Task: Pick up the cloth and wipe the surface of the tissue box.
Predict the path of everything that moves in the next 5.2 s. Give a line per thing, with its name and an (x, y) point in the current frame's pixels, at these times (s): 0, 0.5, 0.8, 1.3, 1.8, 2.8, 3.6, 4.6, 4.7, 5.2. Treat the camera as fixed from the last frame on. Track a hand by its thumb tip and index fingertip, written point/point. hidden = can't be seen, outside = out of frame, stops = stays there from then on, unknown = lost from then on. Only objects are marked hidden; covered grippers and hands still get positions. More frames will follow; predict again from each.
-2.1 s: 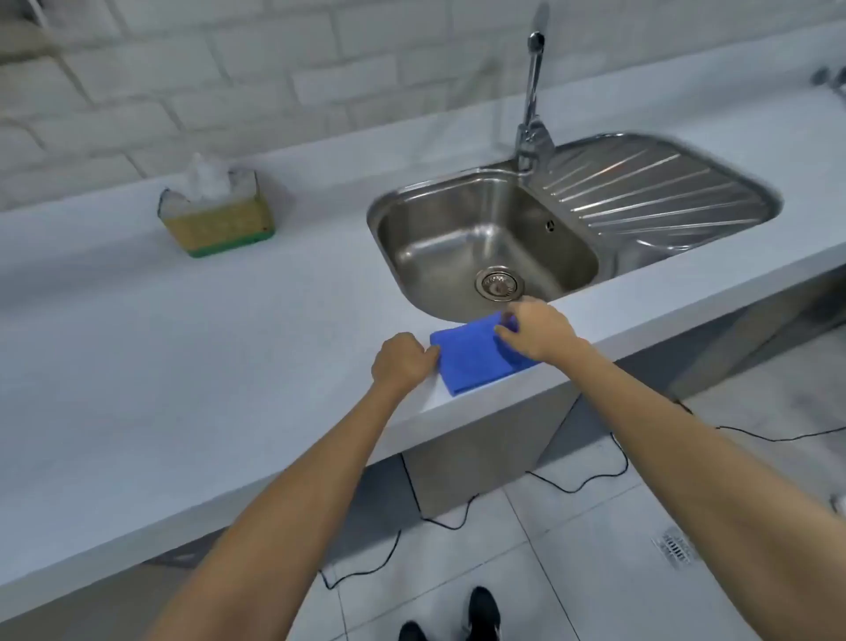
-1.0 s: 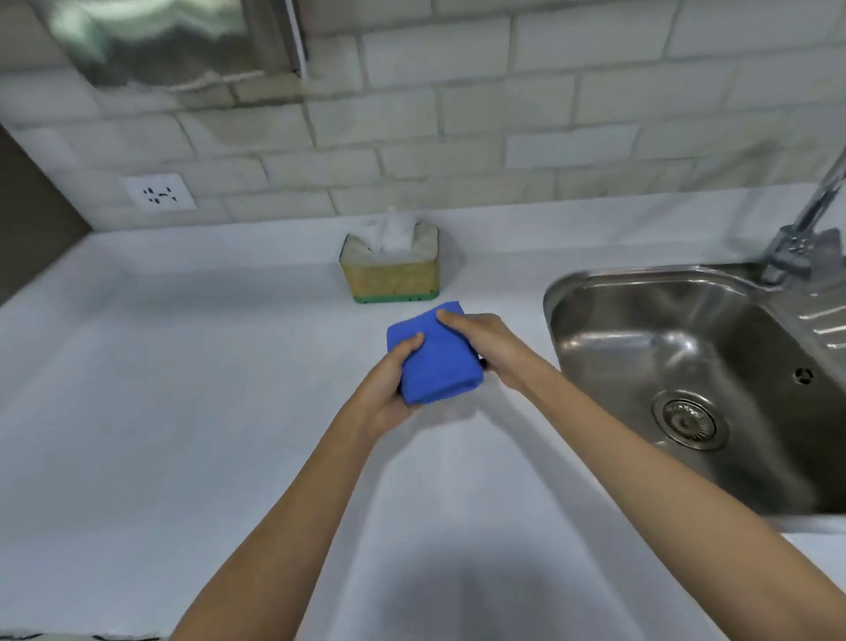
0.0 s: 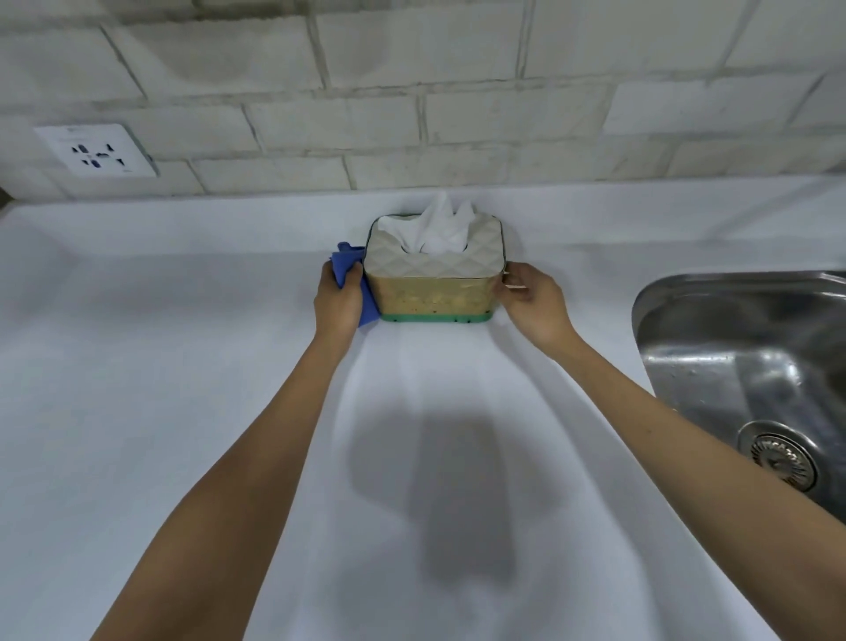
blue cloth: (353, 282) (363, 336) (363, 367) (361, 368) (389, 386) (407, 364) (456, 355) (409, 350) (420, 328) (517, 388)
tan and green tissue box: (435, 270) (461, 348) (469, 387) (471, 383) (478, 369) (474, 353) (471, 349) (467, 349) (469, 350) (477, 343)
left hand: (354, 267)/(352, 261) (362, 302)/(363, 311) (365, 328)/(365, 338) (363, 327)/(366, 342) (403, 402)/(382, 356) (423, 370)/(393, 321) (483, 371)/(459, 324) (434, 358)/(412, 319) (451, 335)/(425, 303) (543, 407)/(524, 360)
right hand: (495, 280)/(496, 268) (535, 330)/(538, 335) (557, 379)/(558, 359) (531, 443)/(565, 340) (529, 424)/(542, 321) (529, 413)/(539, 322) (529, 411)/(539, 317) (526, 413)/(537, 316) (524, 412)/(535, 316) (539, 413)/(549, 313)

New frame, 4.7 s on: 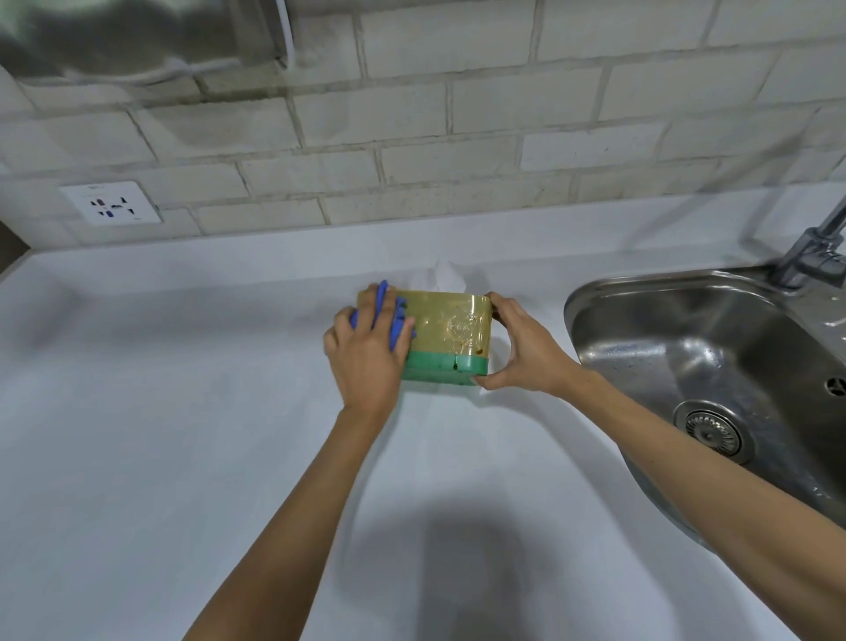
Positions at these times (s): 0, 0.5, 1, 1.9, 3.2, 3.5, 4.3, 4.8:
blue cloth: (382, 319) (460, 359) (419, 323) (448, 323) (412, 317) (410, 320) (391, 332) (355, 324)
left hand: (405, 320)/(386, 301) (480, 370)/(465, 337) (449, 327)/(427, 302) (470, 336)/(454, 305) (435, 325)/(421, 302) (430, 329)/(417, 304) (424, 339)/(404, 318) (388, 320)/(357, 297)

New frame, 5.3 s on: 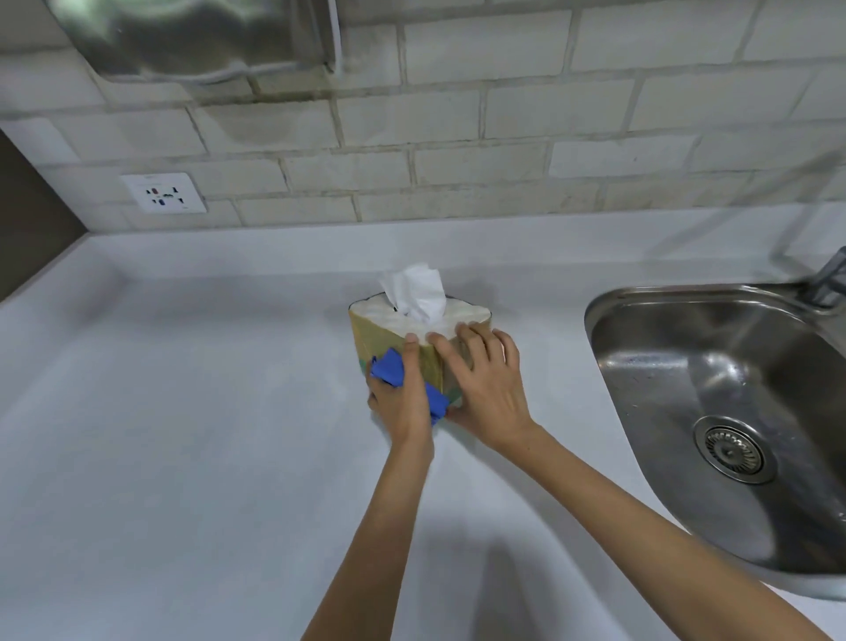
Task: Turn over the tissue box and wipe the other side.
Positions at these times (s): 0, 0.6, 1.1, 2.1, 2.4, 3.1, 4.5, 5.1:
blue cloth: (406, 382) (375, 409) (359, 395) (379, 426) (369, 400) (364, 365) (407, 368) (400, 357)
tan and green tissue box: (419, 346) (411, 349) (434, 371) (441, 387) (445, 376) (449, 353) (459, 347) (462, 353)
left hand: (414, 337)/(391, 356) (377, 352)/(396, 369) (388, 350)/(399, 368) (368, 384)/(386, 389) (366, 344)/(392, 374) (380, 309)/(391, 359) (420, 378)/(410, 351) (411, 353)/(401, 328)
right hand: (443, 399)/(441, 338) (436, 415)/(453, 337) (484, 323)/(477, 321) (505, 356)/(498, 369) (512, 332)/(501, 351) (517, 400)/(508, 313) (506, 393)/(505, 320) (507, 403)/(511, 325)

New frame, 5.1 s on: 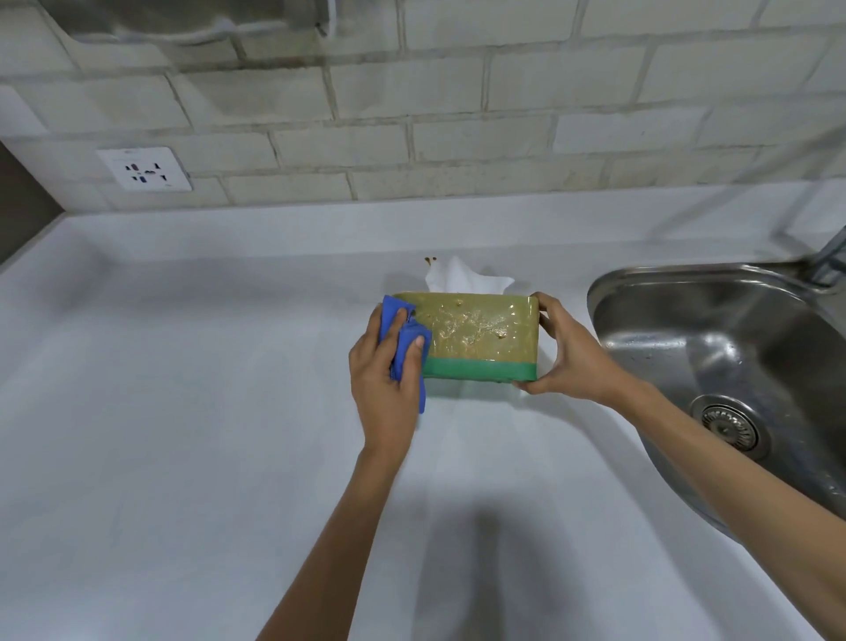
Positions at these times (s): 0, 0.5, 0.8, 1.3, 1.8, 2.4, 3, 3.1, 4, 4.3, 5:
blue cloth: (404, 342) (399, 346) (427, 355) (407, 351) (424, 312) (475, 340) (449, 314) (491, 320) (502, 329) (394, 306) (372, 297)
tan and green tissue box: (467, 337) (467, 339) (465, 343) (461, 343) (460, 339) (458, 340) (451, 338) (449, 341) (438, 332) (442, 335) (430, 322)
left hand: (416, 338)/(404, 312) (406, 351)/(398, 319) (435, 375)/(436, 345) (413, 367)/(414, 338) (431, 329)/(430, 306) (482, 367)/(488, 338) (454, 337)/(456, 309) (500, 344)/(502, 314) (528, 344)/(520, 311) (407, 308)/(389, 281) (383, 296)/(363, 276)
right hand: (513, 387)/(517, 308) (515, 387)/(515, 309) (518, 388)/(517, 310) (513, 390)/(513, 311) (506, 389)/(507, 308) (511, 389)/(512, 306) (502, 391)/(506, 310) (502, 390)/(507, 311) (498, 361)/(507, 315) (483, 392)/(499, 314) (472, 380)/(492, 293)

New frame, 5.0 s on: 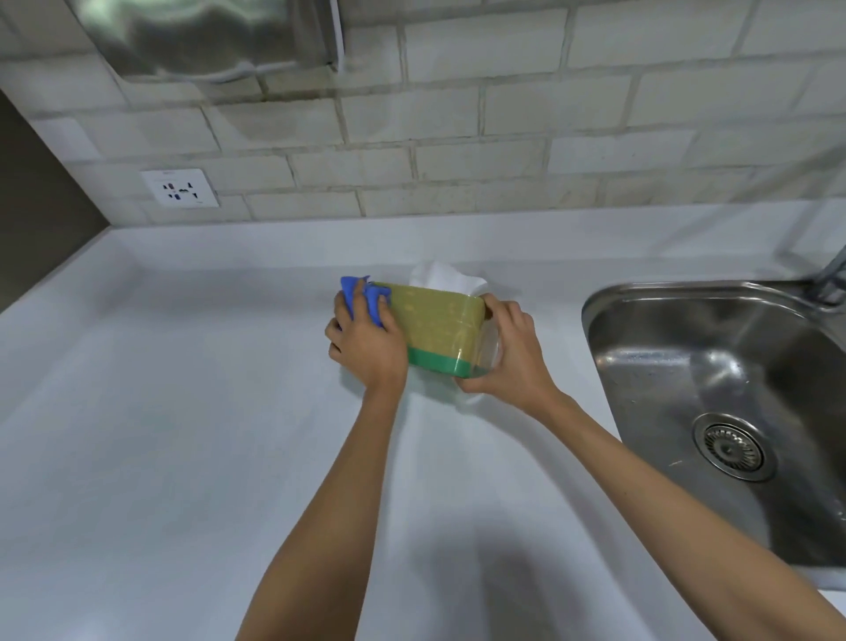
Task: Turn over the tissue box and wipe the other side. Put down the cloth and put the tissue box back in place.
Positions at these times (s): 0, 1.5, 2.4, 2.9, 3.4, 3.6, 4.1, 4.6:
blue cloth: (365, 301) (396, 378) (654, 484) (719, 585) (727, 608) stops
tan and green tissue box: (422, 328) (449, 333) (449, 333) (449, 333) (449, 333) (449, 333) (450, 330) (453, 286)
left hand: (377, 301)/(360, 283) (387, 351)/(397, 365) (659, 517)/(651, 501) (723, 600)/(661, 543) (654, 465)/(603, 457) (537, 411)/(506, 413) (434, 344)/(429, 351) (402, 265)/(407, 284)
right hand: (455, 381)/(477, 301) (460, 394)/(484, 355) (749, 479)/(732, 485) outside (738, 458)/(741, 444) (634, 375)/(631, 372) (526, 293)/(532, 286) (503, 273)/(511, 272)

